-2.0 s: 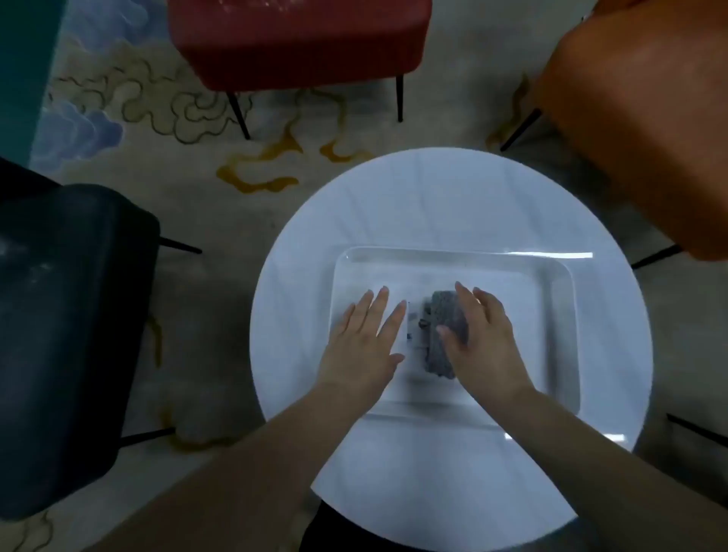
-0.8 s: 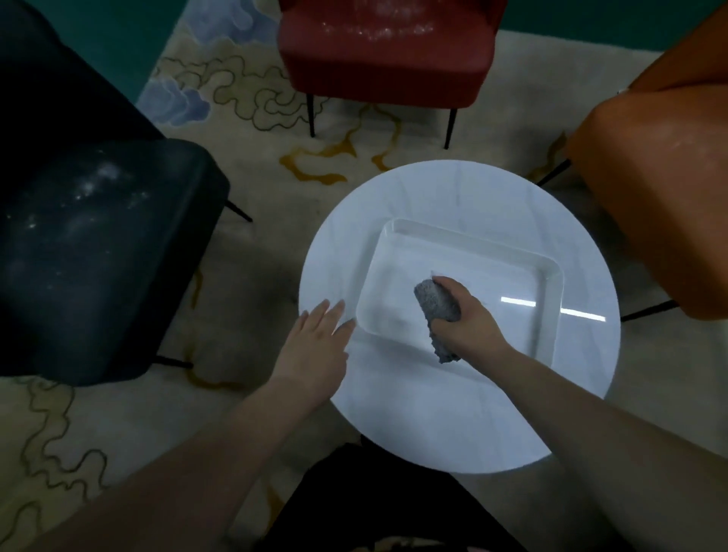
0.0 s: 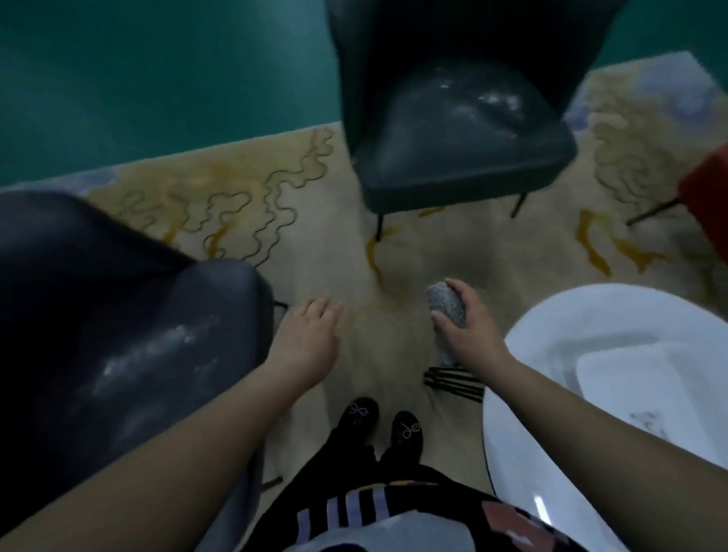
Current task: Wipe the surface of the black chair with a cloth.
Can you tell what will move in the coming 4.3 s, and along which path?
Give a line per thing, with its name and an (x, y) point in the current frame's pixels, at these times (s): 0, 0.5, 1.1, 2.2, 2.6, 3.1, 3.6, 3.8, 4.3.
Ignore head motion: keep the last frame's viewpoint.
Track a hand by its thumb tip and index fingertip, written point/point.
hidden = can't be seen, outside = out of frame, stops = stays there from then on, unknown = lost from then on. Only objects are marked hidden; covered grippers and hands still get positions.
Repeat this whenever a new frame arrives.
gray cloth: (446, 318) (258, 342) (98, 392) (134, 511) (134, 509) (155, 510) (190, 513) (199, 472) (187, 460)
left hand: (338, 330)/(340, 295) (160, 447)/(132, 417) (55, 526)/(10, 521) (194, 521)/(176, 551) (204, 515)/(179, 547) (217, 519)/(188, 539) (221, 520)/(192, 539) (227, 514)/(197, 535) (220, 490)/(194, 528)
right hand: (431, 310)/(444, 278) (238, 341)/(235, 310) (88, 403)/(64, 383) (145, 512)/(109, 521) (144, 501)/(115, 518) (163, 501)/(138, 522) (206, 500)/(179, 528) (200, 464)/(193, 488) (186, 454)/(176, 476)

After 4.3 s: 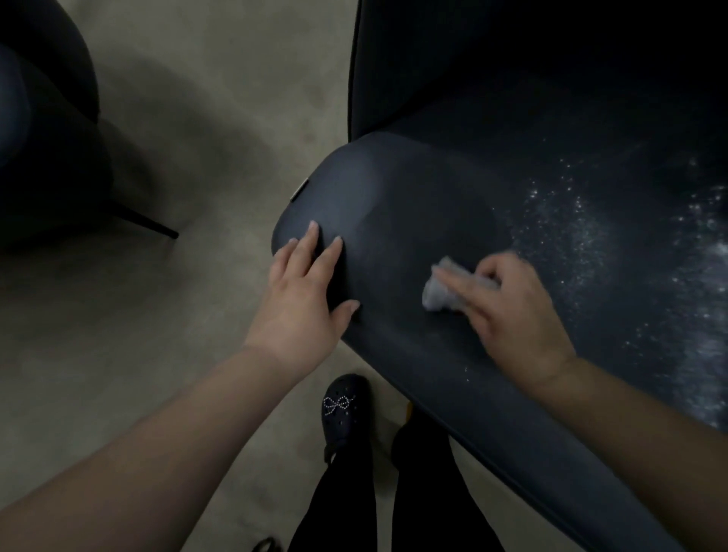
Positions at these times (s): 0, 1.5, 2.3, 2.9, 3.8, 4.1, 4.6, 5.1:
gray cloth: (446, 288) (467, 271) (485, 232) (504, 121) (561, 156) (639, 169) (660, 173) (666, 161)
left hand: (356, 299)/(337, 231) (413, 281)/(395, 221) (450, 239)/(436, 180) (473, 201)/(454, 133) (526, 178)/(523, 110) (554, 164)/(552, 94) (611, 184)/(605, 101) (617, 196)/(627, 106)
right hand: (458, 291)/(436, 259) (473, 272)/(463, 247) (485, 249)/(475, 211) (510, 123)/(514, 86) (563, 168)/(552, 140) (622, 182)/(620, 178) (661, 190)/(659, 159) (661, 169)/(663, 142)

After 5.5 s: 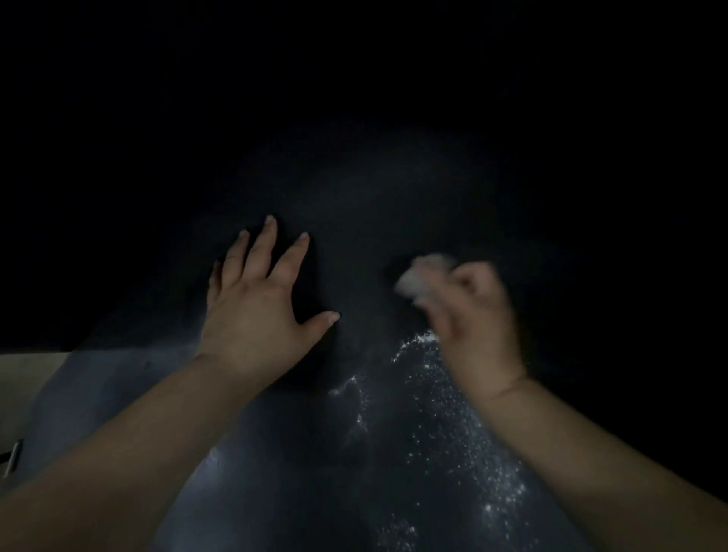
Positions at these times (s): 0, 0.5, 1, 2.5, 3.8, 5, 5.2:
gray cloth: (422, 278) (450, 310) (488, 315) (637, 443) (625, 374) (619, 477) outside
left hand: (338, 311)/(303, 225) (350, 333)/(326, 258) (346, 343)/(330, 271) (329, 361)/(329, 297) (320, 383)/(323, 322) stops
right hand: (424, 290)/(422, 271) (453, 329)/(444, 297) (495, 327)/(483, 296) (632, 462)/(666, 438) (624, 410)/(635, 367) (629, 498)/(623, 470) outside

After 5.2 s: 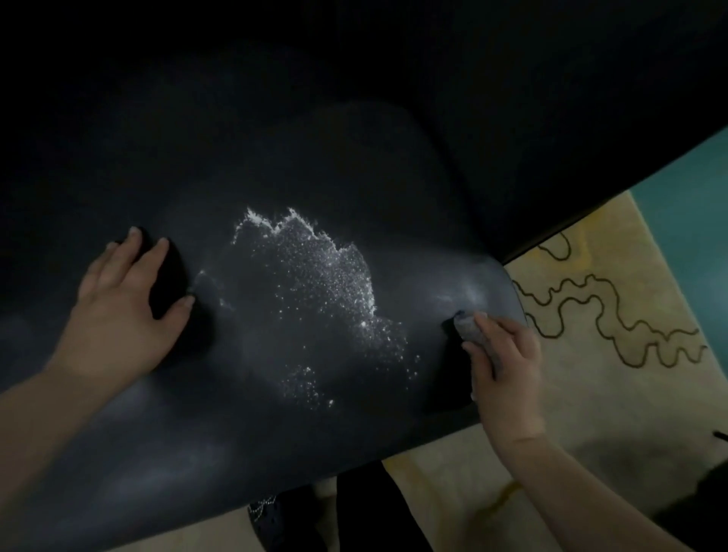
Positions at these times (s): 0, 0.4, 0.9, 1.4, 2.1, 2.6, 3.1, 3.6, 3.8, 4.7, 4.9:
gray cloth: (472, 332) (374, 306) (361, 265) (315, 248) (270, 166) (257, 280) (241, 266) (250, 226) (151, 277) (205, 259) (293, 272)
left hand: (184, 299)/(158, 239) (181, 315)/(159, 253) (189, 312)/(164, 252) (190, 315)/(163, 254) (186, 315)/(162, 256) (156, 349)/(133, 300) (148, 358)/(128, 310) (133, 360)/(102, 308) (127, 362)/(97, 311) (153, 344)/(124, 293) (153, 345)/(122, 294)
right hand: (469, 347)/(474, 316) (371, 316)/(397, 286) (362, 278)/(384, 248) (313, 254)/(323, 218) (269, 172)/(272, 141) (241, 229)/(251, 203) (230, 278)/(240, 254) (259, 241)/(240, 190) (168, 288)/(136, 246) (214, 262)/(207, 231) (309, 273)/(279, 240)

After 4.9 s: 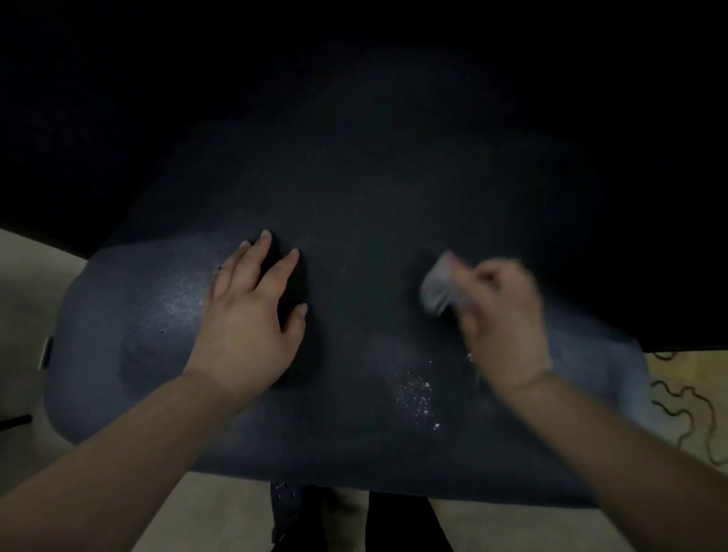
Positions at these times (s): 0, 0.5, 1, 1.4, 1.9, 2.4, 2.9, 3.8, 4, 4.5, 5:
gray cloth: (442, 286) (473, 291) (506, 286) (522, 303) (542, 234) (523, 195) (416, 212) (419, 343) (404, 307) (385, 377) (444, 351)
left hand: (300, 307)/(290, 251) (322, 338)/(319, 277) (322, 339)/(319, 276) (329, 336)/(321, 275) (327, 346)/(322, 282) (305, 324)/(296, 268) (262, 340)/(253, 285) (295, 408)/(284, 348) (302, 407)/(288, 349) (305, 409)/(292, 347) (294, 405)/(291, 348)
right hand: (460, 293)/(446, 252) (492, 300)/(481, 263) (520, 296)/(522, 257) (542, 316)/(545, 276) (533, 245)/(546, 213) (526, 200)/(530, 183) (430, 220)/(422, 183) (444, 346)/(419, 312) (407, 307)/(419, 309) (382, 386)/(399, 390) (427, 355)/(439, 388)

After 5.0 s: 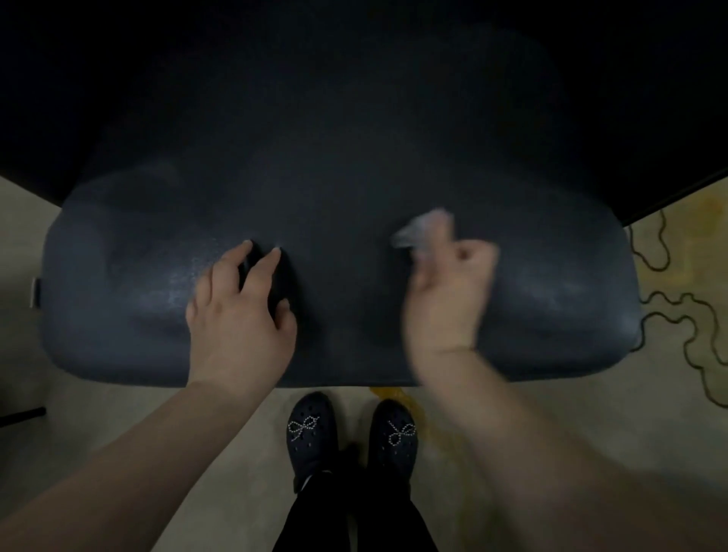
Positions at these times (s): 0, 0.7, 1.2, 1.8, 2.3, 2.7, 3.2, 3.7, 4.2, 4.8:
gray cloth: (419, 232) (506, 220) outside hidden hidden hidden hidden hidden hidden outside
left hand: (281, 306)/(270, 251) (145, 311)/(132, 240) unknown
right hand: (403, 239)/(418, 265) (512, 234)/(527, 183) outside unknown

